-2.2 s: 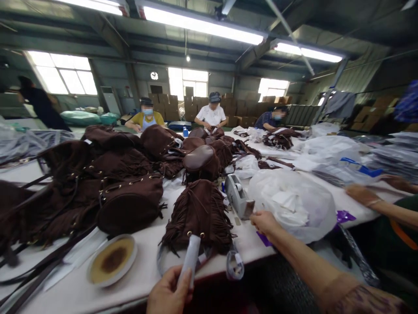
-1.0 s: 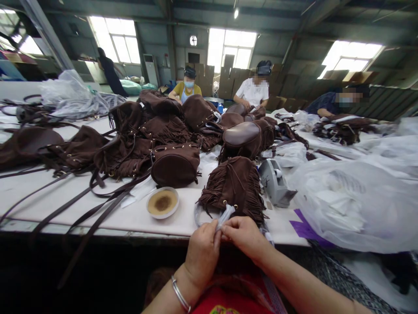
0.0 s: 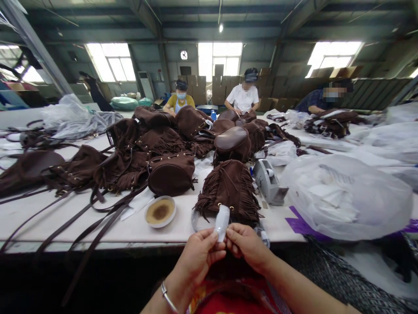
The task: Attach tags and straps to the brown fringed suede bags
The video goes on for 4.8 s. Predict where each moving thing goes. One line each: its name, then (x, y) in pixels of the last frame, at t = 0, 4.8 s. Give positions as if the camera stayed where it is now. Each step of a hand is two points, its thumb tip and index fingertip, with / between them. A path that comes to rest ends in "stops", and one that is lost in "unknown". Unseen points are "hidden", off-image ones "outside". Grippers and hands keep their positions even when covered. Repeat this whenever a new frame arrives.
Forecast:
brown fringed suede bag: (229, 193) (215, 154)
left hand: (222, 234)/(223, 233) (193, 144)/(202, 150)
right hand: (225, 227)/(228, 240) (236, 141)/(235, 144)

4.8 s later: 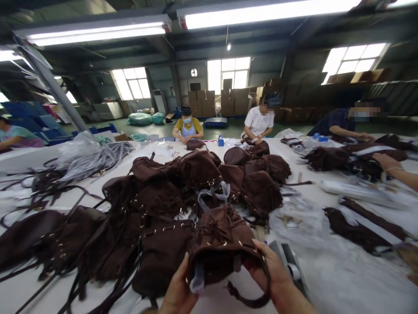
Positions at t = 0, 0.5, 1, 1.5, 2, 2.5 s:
brown fringed suede bag: (222, 242) (221, 261) (222, 267) stops
brown strap with metal buckle: (251, 302) outside outside outside outside outside
left hand: (191, 252)/(203, 252) (207, 291)/(191, 267) outside outside outside outside
right hand: (250, 241)/(249, 242) (265, 289)/(259, 276) outside outside outside outside

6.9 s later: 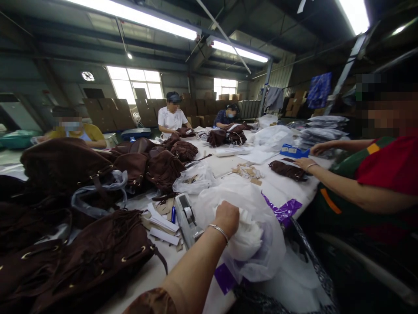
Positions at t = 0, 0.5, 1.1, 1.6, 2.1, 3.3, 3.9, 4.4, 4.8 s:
brown strap with metal buckle: hidden hidden (160, 302) outside outside outside outside outside outside
translucent protective strap sleeve: hidden (242, 220) outside hidden outside outside outside outside outside
left hand: (236, 218)/(237, 217) (243, 219)/(241, 215) outside unknown

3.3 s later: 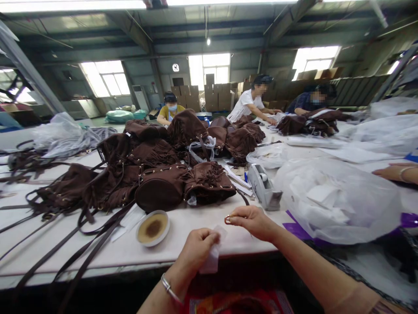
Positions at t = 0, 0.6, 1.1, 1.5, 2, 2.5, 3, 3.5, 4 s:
brown strap with metal buckle: (243, 208) (242, 209) (244, 210) (242, 212) (229, 230) (227, 228) (230, 221) (235, 217) (234, 213)
translucent protective strap sleeve: (213, 251) (215, 250) (217, 250) (216, 251) (211, 256) (207, 261) (208, 260) (219, 252) (218, 254)
left hand: (219, 234)/(219, 245) (223, 239)/(220, 245) (225, 238)/(224, 243) (225, 237)/(225, 242) (224, 235)/(221, 248) (220, 232)/(221, 246) (226, 228)/(228, 237) (227, 229)/(229, 229) (234, 227)/(233, 218)
right hand: (228, 222)/(227, 225) (227, 224)/(227, 229) (227, 224)/(227, 230) (227, 230)/(230, 236) (233, 229)/(229, 228) (228, 228)/(231, 230) (232, 224)/(227, 219) (233, 224)/(232, 228) (235, 225)/(232, 228)

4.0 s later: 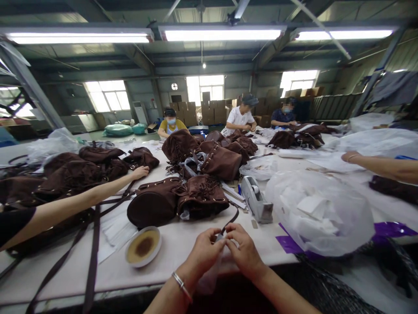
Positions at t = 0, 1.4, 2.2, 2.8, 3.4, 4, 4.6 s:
translucent protective strap sleeve: (210, 272) (219, 244) (216, 262) (221, 264) (219, 264) stops
left hand: (226, 242)/(226, 233) (232, 224)/(234, 227) (237, 226)/(233, 235) (234, 227)/(234, 236) (237, 227)/(237, 233) (234, 225)/(235, 220) (236, 225)/(229, 214)
right hand: (227, 240)/(225, 243) (235, 227)/(235, 232) (241, 210)/(241, 216) (234, 228)/(233, 231) (237, 235)/(234, 241) (244, 225)/(243, 230) (235, 232)/(233, 231)

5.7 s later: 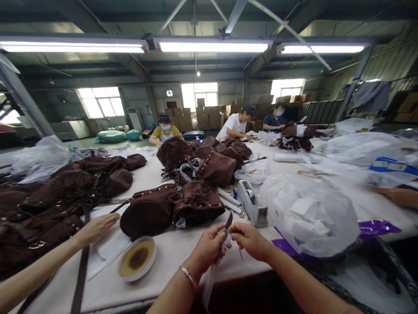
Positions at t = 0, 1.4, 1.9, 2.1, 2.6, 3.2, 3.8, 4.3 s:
brown fringed suede bag: (199, 203) (199, 203) (199, 203) (199, 203) (199, 203) (199, 203) (199, 203) (200, 212)
brown strap with metal buckle: (223, 233) (220, 254) (219, 253) (218, 252) (218, 251) (217, 240) (203, 257) (201, 253)
translucent protective strap sleeve: (210, 276) (214, 277) (214, 274) (214, 270) (215, 269) (218, 237) (200, 259) (199, 252)
left hand: (230, 231)/(232, 228) (223, 233)/(222, 246) (220, 224)/(222, 232) unknown
right hand: (233, 236)/(229, 237) (223, 228)/(229, 232) (227, 215)/(223, 212) (227, 217)/(222, 217) (227, 217)/(227, 221) (230, 214)/(227, 215) (215, 251)/(218, 254) (205, 269)/(207, 269)

